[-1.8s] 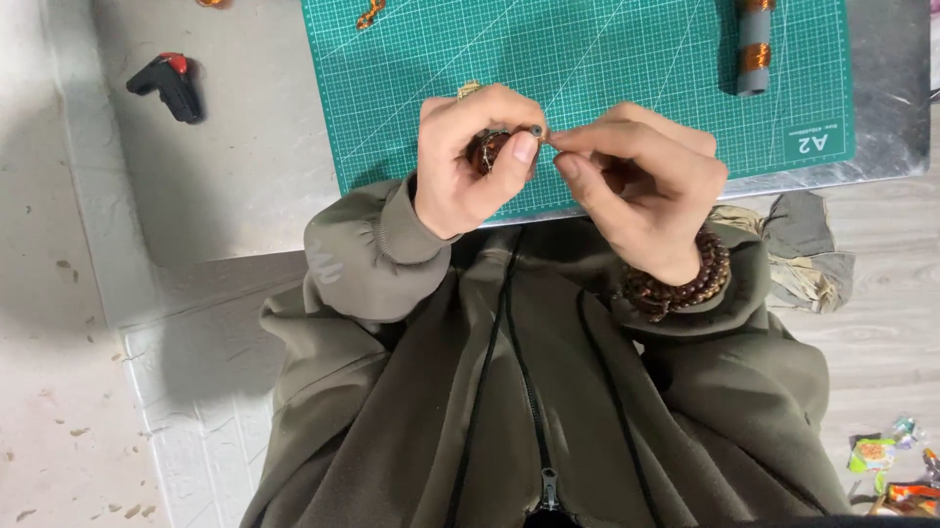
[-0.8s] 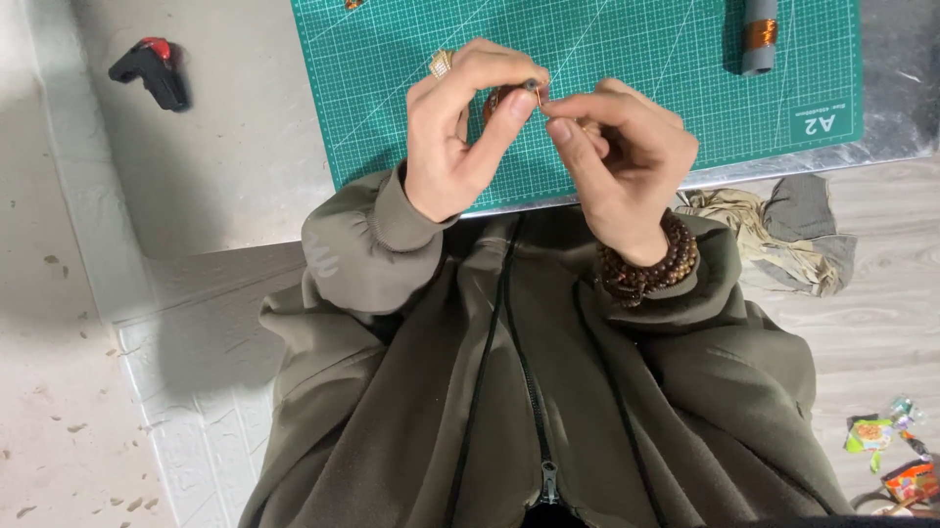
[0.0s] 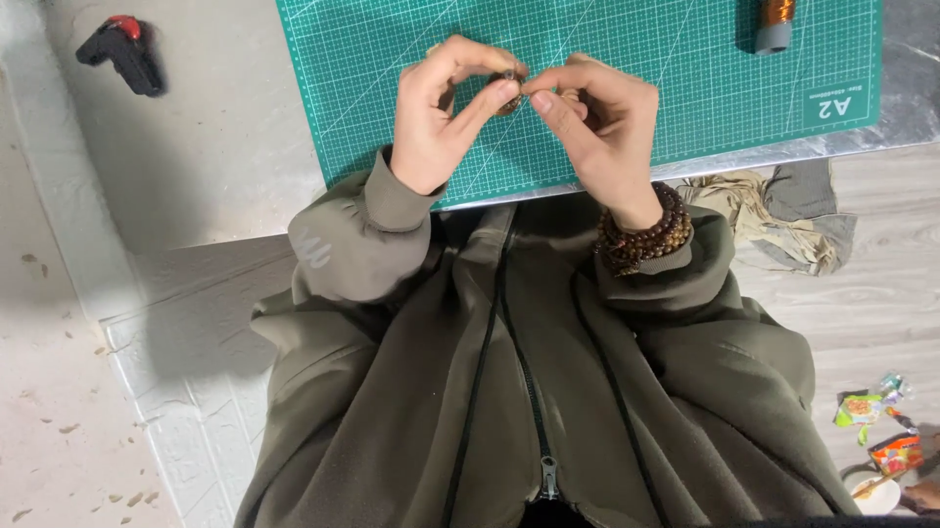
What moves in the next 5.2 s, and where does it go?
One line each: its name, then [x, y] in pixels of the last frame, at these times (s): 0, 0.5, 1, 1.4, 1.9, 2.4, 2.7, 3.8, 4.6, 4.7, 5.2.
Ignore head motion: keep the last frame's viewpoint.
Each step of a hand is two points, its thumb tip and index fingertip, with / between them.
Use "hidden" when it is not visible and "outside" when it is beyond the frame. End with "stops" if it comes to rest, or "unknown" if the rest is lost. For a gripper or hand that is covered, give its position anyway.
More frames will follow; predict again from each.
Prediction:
left hand: [513, 86]/[515, 71] [518, 102]/[532, 80] [522, 116]/[516, 93] [513, 101]/[506, 87] [516, 103]/[505, 89] [506, 96]/[493, 98] [506, 98]/[509, 80] [501, 68]/[502, 59] [501, 80]/[520, 59] [504, 80]/[519, 62] [511, 92]/[504, 79]

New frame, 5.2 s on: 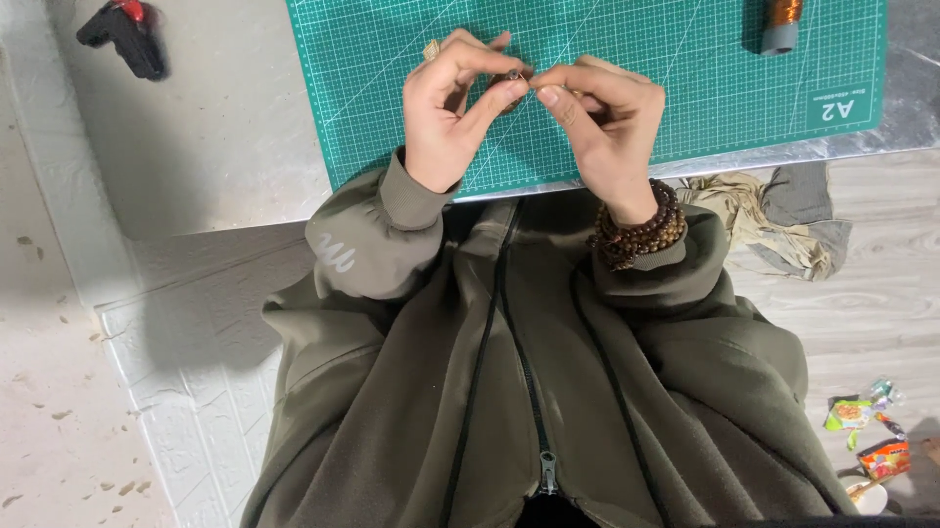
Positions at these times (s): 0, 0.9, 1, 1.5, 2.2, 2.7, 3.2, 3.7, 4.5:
small copper-wound motor rotor: [508, 88] [512, 88] [508, 87] [503, 85] [508, 86] [509, 87] [525, 84] [532, 95] [517, 109]
left hand: [522, 83]/[515, 70] [512, 78]/[544, 63] [515, 80]/[537, 72] [518, 75]/[531, 77] [519, 75]/[537, 70] [519, 74]/[542, 56] [525, 66]/[543, 51] [519, 75]/[515, 66] [507, 88]/[512, 94]

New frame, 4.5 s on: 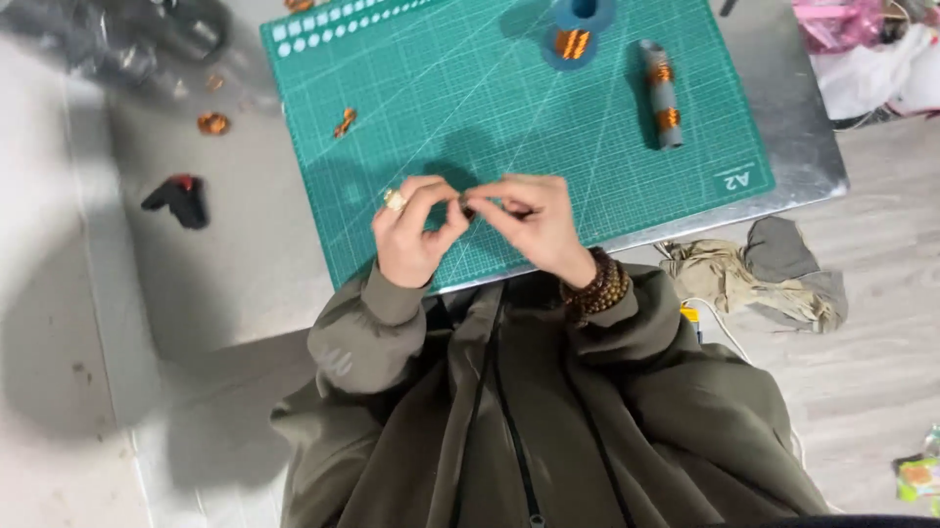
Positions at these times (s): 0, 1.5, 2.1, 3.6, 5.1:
small copper-wound motor rotor: [464, 210] [463, 201] [461, 193] [437, 222] [445, 223]
left hand: [456, 195]/[460, 199] [458, 195]/[458, 189] [466, 194]/[465, 184] [469, 203]/[465, 185] [476, 212]/[470, 188]
right hand: [471, 205]/[465, 200] [471, 189]/[471, 187] [474, 184]/[474, 181] [516, 222]/[493, 214] [496, 215]/[494, 205]

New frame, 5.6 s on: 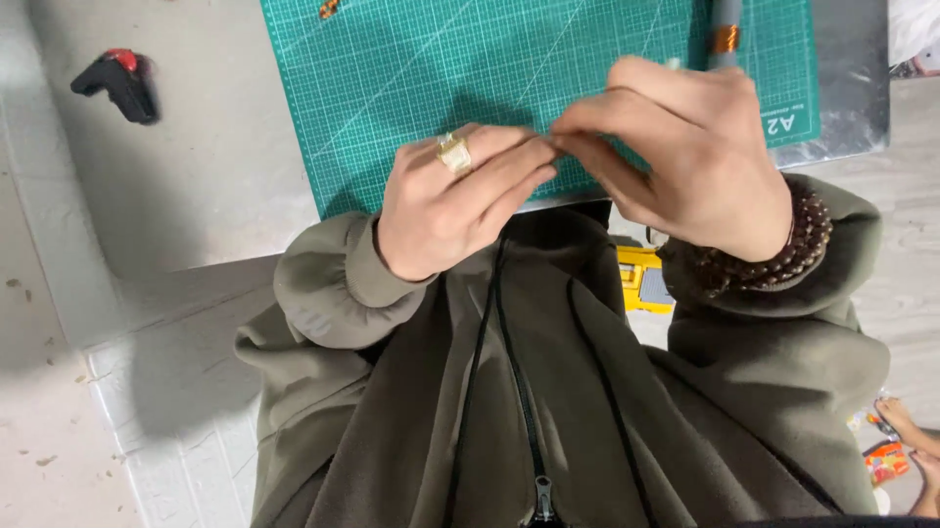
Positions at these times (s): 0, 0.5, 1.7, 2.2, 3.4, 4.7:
small copper-wound motor rotor: hidden hidden [537, 184] [535, 207] [478, 171] [510, 185]
left hand: [550, 172]/[547, 152] [552, 182]/[549, 163] [552, 188]/[544, 168] [561, 205]/[516, 193] [519, 160]/[518, 133] [526, 174]/[519, 173]
right hand: [556, 129]/[565, 122] [558, 129]/[568, 134] [564, 127]/[567, 138] [558, 154]/[563, 156] [542, 170]/[537, 174] [541, 149]/[545, 166]

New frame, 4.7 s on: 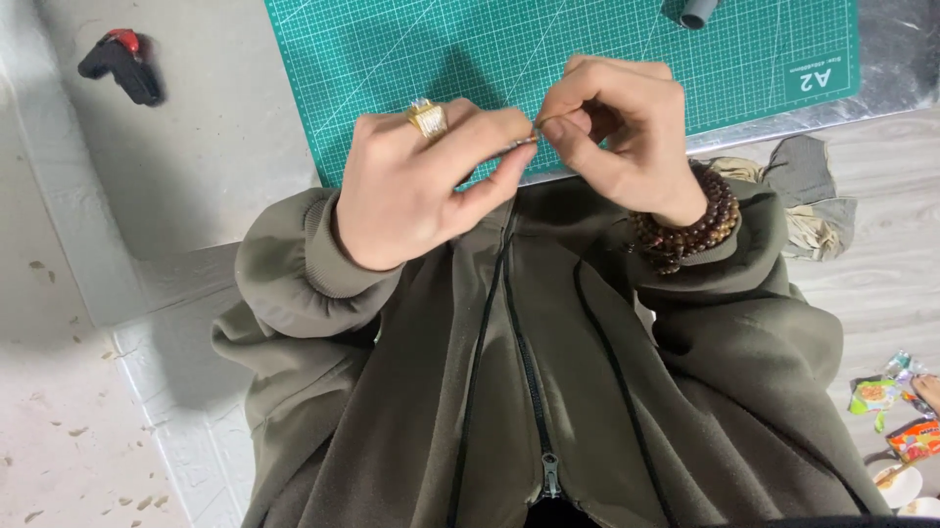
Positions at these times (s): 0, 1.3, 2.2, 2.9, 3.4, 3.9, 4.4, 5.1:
small copper-wound motor rotor: [508, 150] [468, 113] [469, 123] [463, 113] [535, 137] [529, 146] [494, 125] [542, 118]
left hand: [525, 136]/[517, 136] [499, 89]/[502, 125] [511, 104]/[489, 139] [504, 97]/[519, 111] [546, 136]/[520, 126] [541, 139]/[519, 133] [536, 118]/[530, 103] [544, 128]/[521, 120]
right hand: [543, 110]/[548, 129] [548, 101]/[538, 120] [541, 124]/[541, 131] [552, 112]/[547, 120] [557, 85]/[559, 88] [557, 97]/[561, 113] [555, 112]/[554, 116] [568, 92]/[570, 100]

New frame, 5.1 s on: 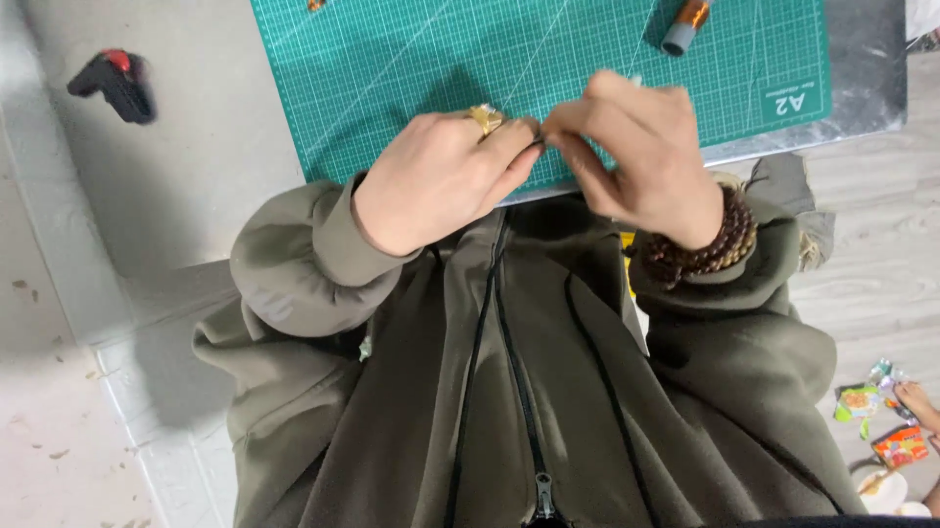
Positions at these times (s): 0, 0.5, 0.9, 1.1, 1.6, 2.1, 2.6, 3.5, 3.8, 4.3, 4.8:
small copper-wound motor rotor: [532, 142] [518, 152] [493, 128] [488, 125] [498, 133] [496, 135] [491, 103] [496, 109] stops
left hand: [534, 151]/[511, 144] [530, 154]/[505, 149] [518, 115]/[502, 131] [519, 112]/[509, 124] [509, 127]/[520, 143] [505, 110]/[520, 133] [509, 96]/[519, 83] [501, 94]/[512, 71] [508, 98]/[513, 75] [504, 98]/[518, 65] [505, 94]/[523, 77]
right hand: [556, 119]/[558, 127] [537, 109]/[538, 124] [537, 112]/[537, 121] [539, 107]/[535, 116] [542, 113]/[539, 117] [533, 120]/[529, 125] [524, 101]/[520, 102] [522, 93]/[516, 86] stops

